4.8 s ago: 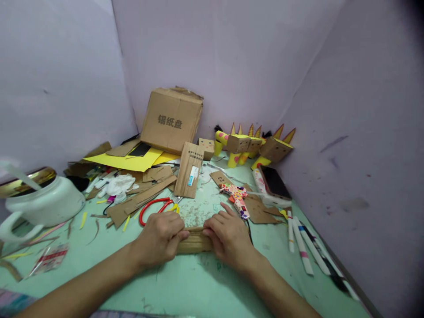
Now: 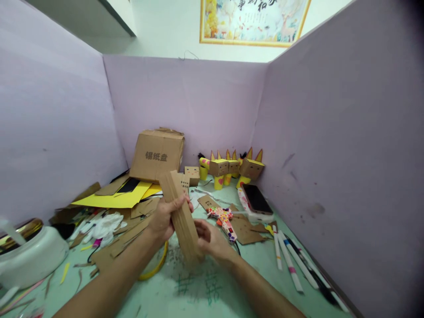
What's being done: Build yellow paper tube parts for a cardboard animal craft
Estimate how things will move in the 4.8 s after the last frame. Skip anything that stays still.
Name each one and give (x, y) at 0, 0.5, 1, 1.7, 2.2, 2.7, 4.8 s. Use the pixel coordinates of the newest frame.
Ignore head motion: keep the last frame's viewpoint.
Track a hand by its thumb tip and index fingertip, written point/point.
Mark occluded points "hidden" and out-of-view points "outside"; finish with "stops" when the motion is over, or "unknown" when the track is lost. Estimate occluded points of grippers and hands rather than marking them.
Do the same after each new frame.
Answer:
brown cardboard tube: (182, 217) (178, 221) (186, 225) (198, 232) (198, 234) (195, 230) (203, 243)
left hand: (191, 200)/(190, 201) (184, 194)/(185, 196) unknown
right hand: (193, 239)/(189, 225) (220, 209)/(213, 195) (227, 207)/(214, 195) (247, 199)/(238, 183) (203, 226)/(208, 220) (200, 228)/(203, 222) (197, 229)/(194, 240)

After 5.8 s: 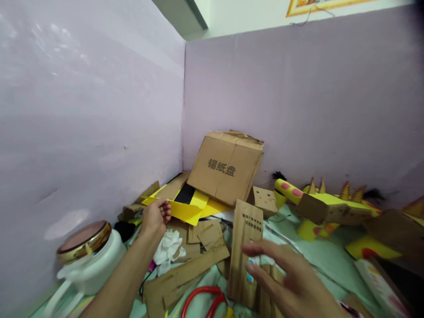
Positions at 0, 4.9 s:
brown cardboard tube: (270, 296) (169, 234)
left hand: (167, 196)/(168, 196) (174, 236)/(159, 211)

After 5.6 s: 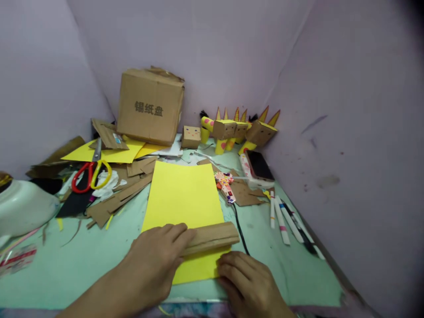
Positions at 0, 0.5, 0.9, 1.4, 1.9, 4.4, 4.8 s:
brown cardboard tube: (195, 240) (194, 249) (186, 254) (185, 254) (183, 252) (186, 247) (186, 247)
left hand: (175, 253)/(195, 235) (173, 263)/(193, 241) (126, 285)/(138, 283) (130, 301)/(142, 302) (128, 297)/(138, 297) (139, 258)/(128, 256) (136, 259)/(127, 260)
right hand: (225, 273)/(214, 273) (242, 274)/(249, 266) (238, 266)/(237, 273) (240, 262)/(238, 271) (236, 286)/(240, 269) (231, 253)/(231, 240) (231, 253)/(230, 240)

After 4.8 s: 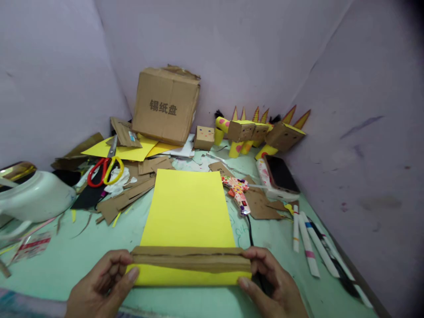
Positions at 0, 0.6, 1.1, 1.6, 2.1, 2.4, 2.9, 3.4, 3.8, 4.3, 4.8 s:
brown cardboard tube: (191, 259) (189, 259) (188, 262) (191, 264) (190, 269) (186, 264) (204, 188) (229, 87) (194, 232) (193, 236) (194, 240)
yellow paper sheet: (189, 221) (187, 221) (184, 222) (181, 224) (183, 226) (182, 224) (190, 162) (218, 130) (193, 198) (195, 201) (195, 204)
left hand: (136, 265)/(129, 263) (131, 271)/(125, 272) (133, 275)/(130, 264) (126, 282)/(127, 286) (124, 286)/(124, 284) (123, 287)/(124, 286) (144, 132)/(138, 126) (116, 121)/(119, 123) (142, 237)/(146, 228) (145, 239)/(145, 230) (145, 244)/(141, 248)
right hand: (242, 275)/(242, 258) (243, 265)/(245, 255) (242, 265)/(244, 253) (243, 266)/(245, 252) (239, 267)/(243, 258) (239, 261)/(243, 258) (227, 124)/(233, 123) unknown

